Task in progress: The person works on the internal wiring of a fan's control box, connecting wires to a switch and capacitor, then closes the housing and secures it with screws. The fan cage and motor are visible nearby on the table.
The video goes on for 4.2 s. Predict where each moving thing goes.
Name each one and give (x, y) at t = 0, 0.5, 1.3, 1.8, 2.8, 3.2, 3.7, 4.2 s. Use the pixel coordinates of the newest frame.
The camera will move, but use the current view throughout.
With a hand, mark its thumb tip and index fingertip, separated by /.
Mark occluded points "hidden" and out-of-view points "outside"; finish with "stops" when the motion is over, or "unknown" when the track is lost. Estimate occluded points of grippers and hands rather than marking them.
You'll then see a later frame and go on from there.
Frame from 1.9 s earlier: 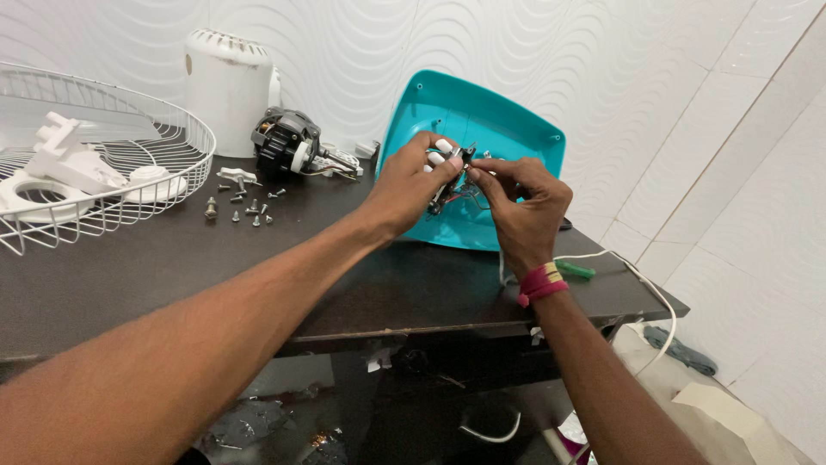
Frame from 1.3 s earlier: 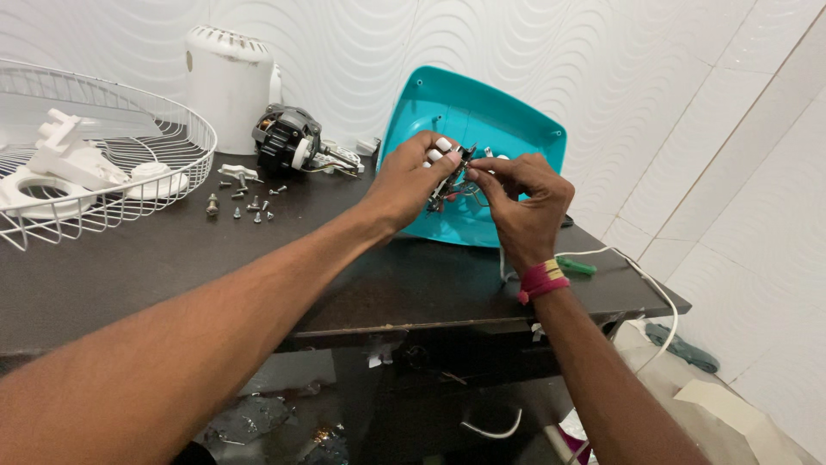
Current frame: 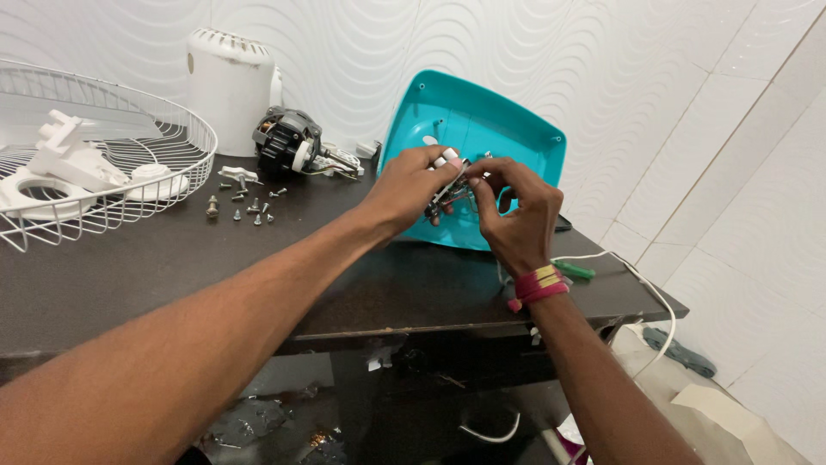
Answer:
black push-button switch with wires: (450, 182) (456, 174) (445, 162) (428, 159) (424, 159) (423, 159) (429, 157) (430, 158)
left hand: (460, 161)/(465, 175) (457, 220)/(455, 130) (469, 168)/(430, 146) (447, 144)/(419, 166) (434, 145)/(424, 167) (421, 151)/(408, 151) (398, 150)/(373, 114) (431, 179)/(381, 144)
right hand: (474, 177)/(472, 175) (483, 175)/(481, 167) (444, 189)/(447, 169) (458, 178)/(448, 169) (417, 187)/(447, 139) (431, 157)/(435, 154) (445, 147)/(446, 146) (446, 145)/(449, 144)

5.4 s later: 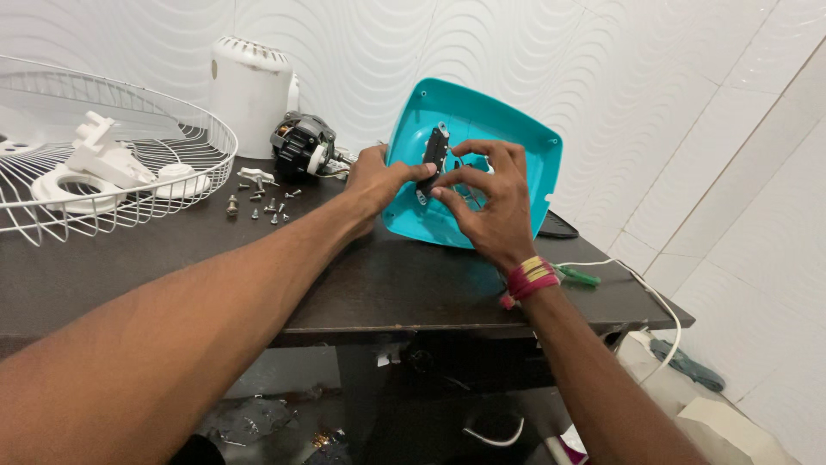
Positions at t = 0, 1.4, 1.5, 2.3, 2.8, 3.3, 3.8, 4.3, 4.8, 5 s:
right hand: (435, 195)/(440, 184) (460, 175)/(470, 174) (462, 172)/(470, 174) (455, 176)/(463, 176) (457, 176)/(463, 179) (457, 176)/(462, 177) (456, 178)/(464, 177) (458, 175)/(464, 174) (452, 177)/(461, 172) (468, 169)/(474, 164)

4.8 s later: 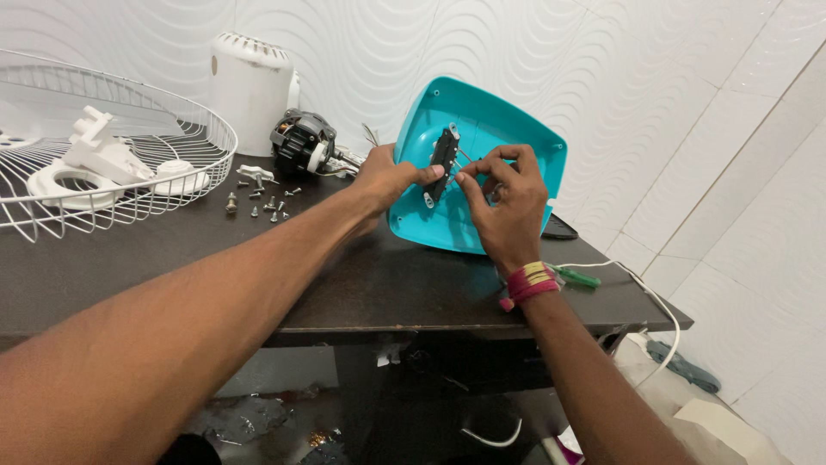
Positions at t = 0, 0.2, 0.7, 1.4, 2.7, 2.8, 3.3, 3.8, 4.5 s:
left hand: (439, 173)/(432, 166) (439, 173)/(431, 165) (437, 172)/(430, 167) (436, 173)/(428, 171) (437, 181)/(413, 173) (439, 179)/(416, 172) (440, 182)/(419, 177) (438, 184)/(413, 174) (438, 182)/(412, 156)
right hand: (459, 176)/(468, 170) (475, 168)/(481, 163) (523, 204)/(522, 202) (594, 249)/(587, 246) (326, 260)/(302, 243) (330, 263)/(318, 252) (306, 264)/(264, 223) (335, 305)/(319, 278) (471, 134)/(470, 130)

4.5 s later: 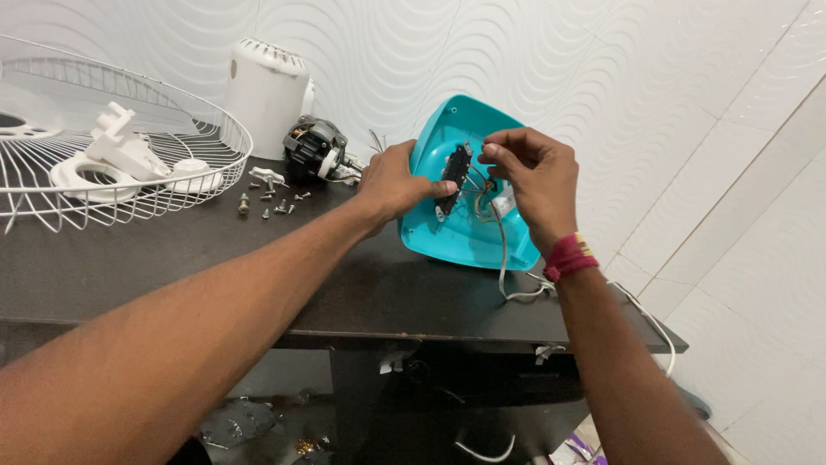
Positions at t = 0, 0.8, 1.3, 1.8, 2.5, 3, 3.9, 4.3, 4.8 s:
right hand: (489, 147)/(488, 143) (478, 143)/(477, 140) (476, 144)/(475, 140) (474, 143)/(479, 142) (468, 139)/(478, 149) (464, 125)/(479, 148) (471, 141)/(480, 133) (468, 138)/(478, 142) (456, 141)/(485, 154)

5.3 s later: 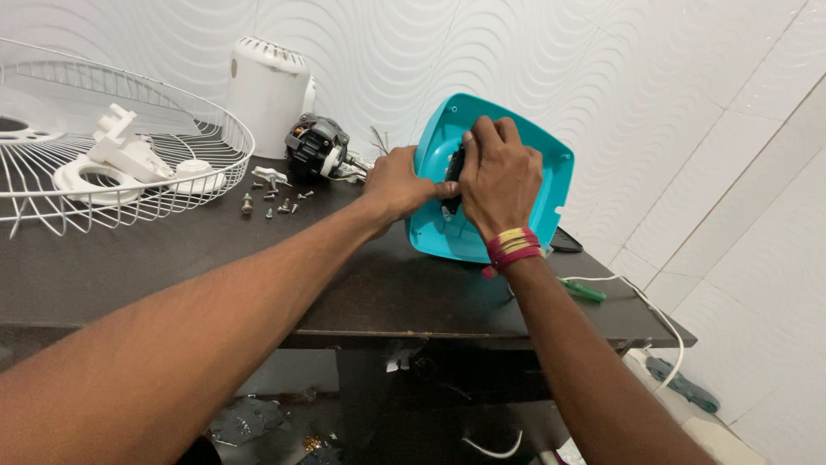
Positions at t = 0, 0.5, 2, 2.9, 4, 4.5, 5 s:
green-handled screwdriver: (580, 289) hidden (530, 166) (519, 164) (522, 152) (522, 160) (516, 150)
left hand: (458, 193)/(433, 175) (459, 192)/(431, 171) (455, 189)/(421, 145) stops
right hand: (470, 135)/(476, 138) (541, 140)/(547, 156) (519, 157)/(523, 150) (506, 157)/(511, 148) (506, 139)/(521, 148) (511, 138)/(525, 165) (510, 132)/(526, 152)

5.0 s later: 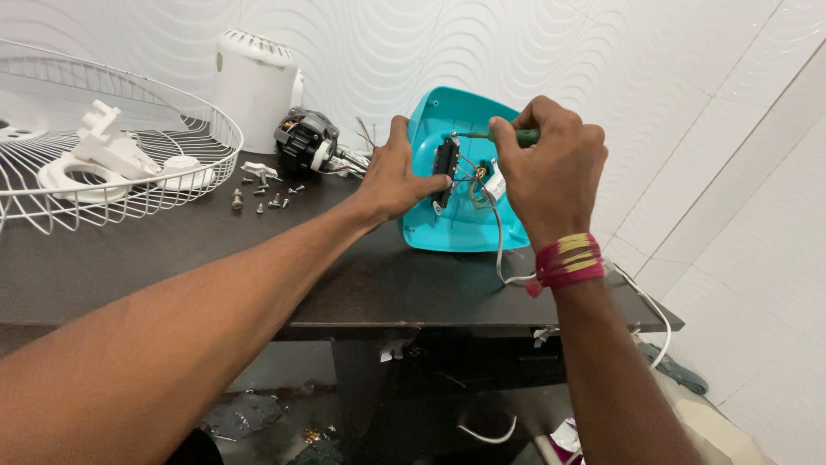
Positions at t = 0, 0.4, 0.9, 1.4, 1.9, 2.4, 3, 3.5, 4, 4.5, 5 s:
right hand: (497, 118)/(513, 138) (494, 124)/(516, 143) (491, 121)/(503, 126) (508, 120)/(519, 135) (514, 132)/(517, 127) (512, 111)/(524, 134) (504, 115)/(515, 133) (495, 127)/(519, 127) (509, 116)/(521, 138) (500, 124)/(503, 130) (488, 137)/(504, 148)

